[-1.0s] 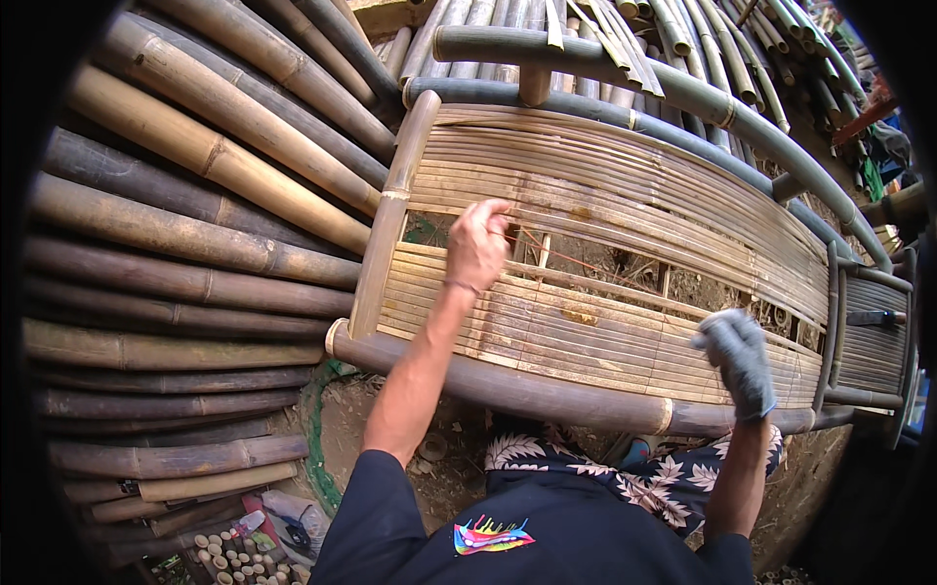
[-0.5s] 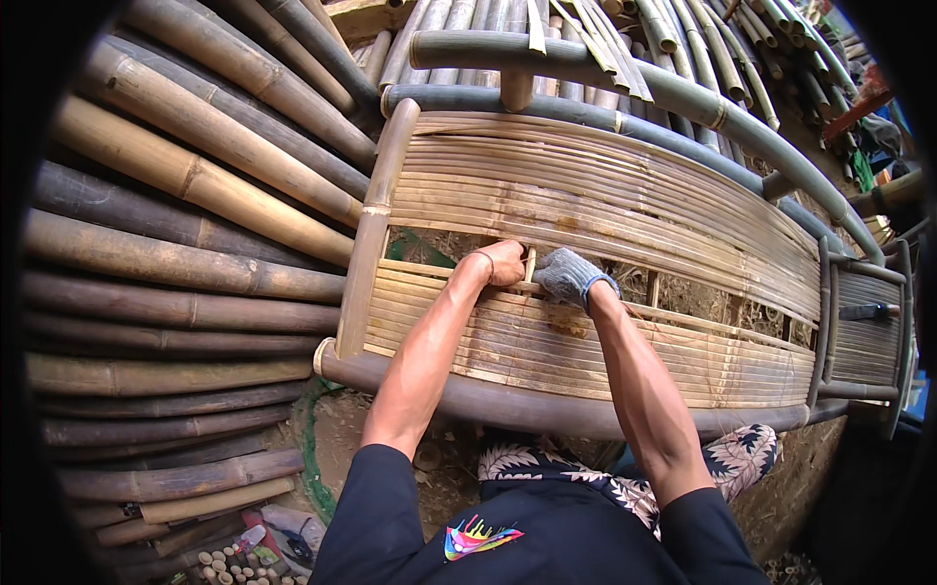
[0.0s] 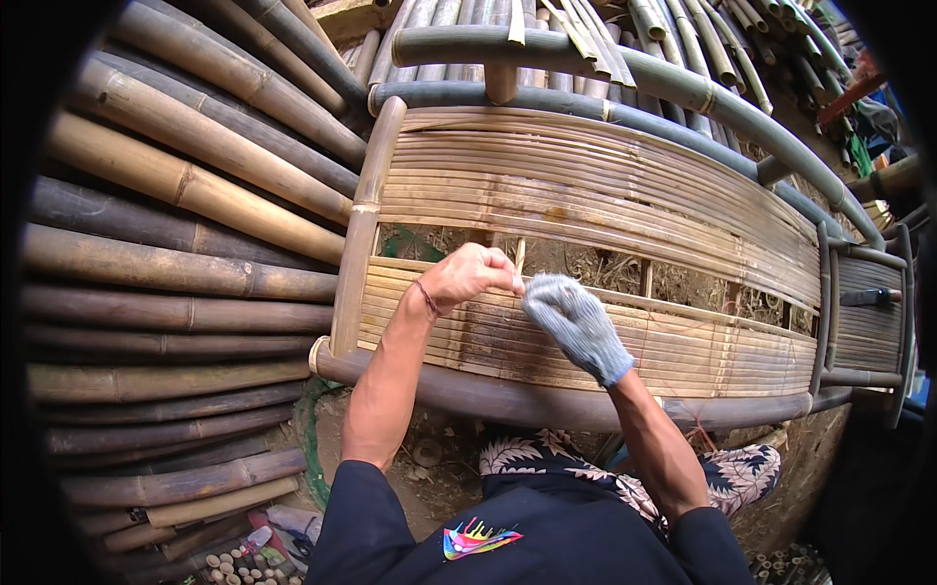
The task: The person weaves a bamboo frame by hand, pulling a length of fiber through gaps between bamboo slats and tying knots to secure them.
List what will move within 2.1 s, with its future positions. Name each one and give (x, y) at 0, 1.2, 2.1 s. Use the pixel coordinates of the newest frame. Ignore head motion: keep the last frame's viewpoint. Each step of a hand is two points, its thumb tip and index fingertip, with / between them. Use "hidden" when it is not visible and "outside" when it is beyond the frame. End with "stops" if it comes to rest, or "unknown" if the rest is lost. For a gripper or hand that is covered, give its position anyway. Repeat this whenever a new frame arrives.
thin reddish-brown binding fiber: (523, 281) (540, 284) (546, 303)
long narrow bamboo slat: (612, 297) (546, 290) (542, 289)
left hand: (522, 287)/(519, 292) (518, 272)/(505, 274) (522, 275)/(505, 285)
right hand: (532, 317)/(531, 304) (555, 312)/(571, 295) (564, 313)/(572, 312)

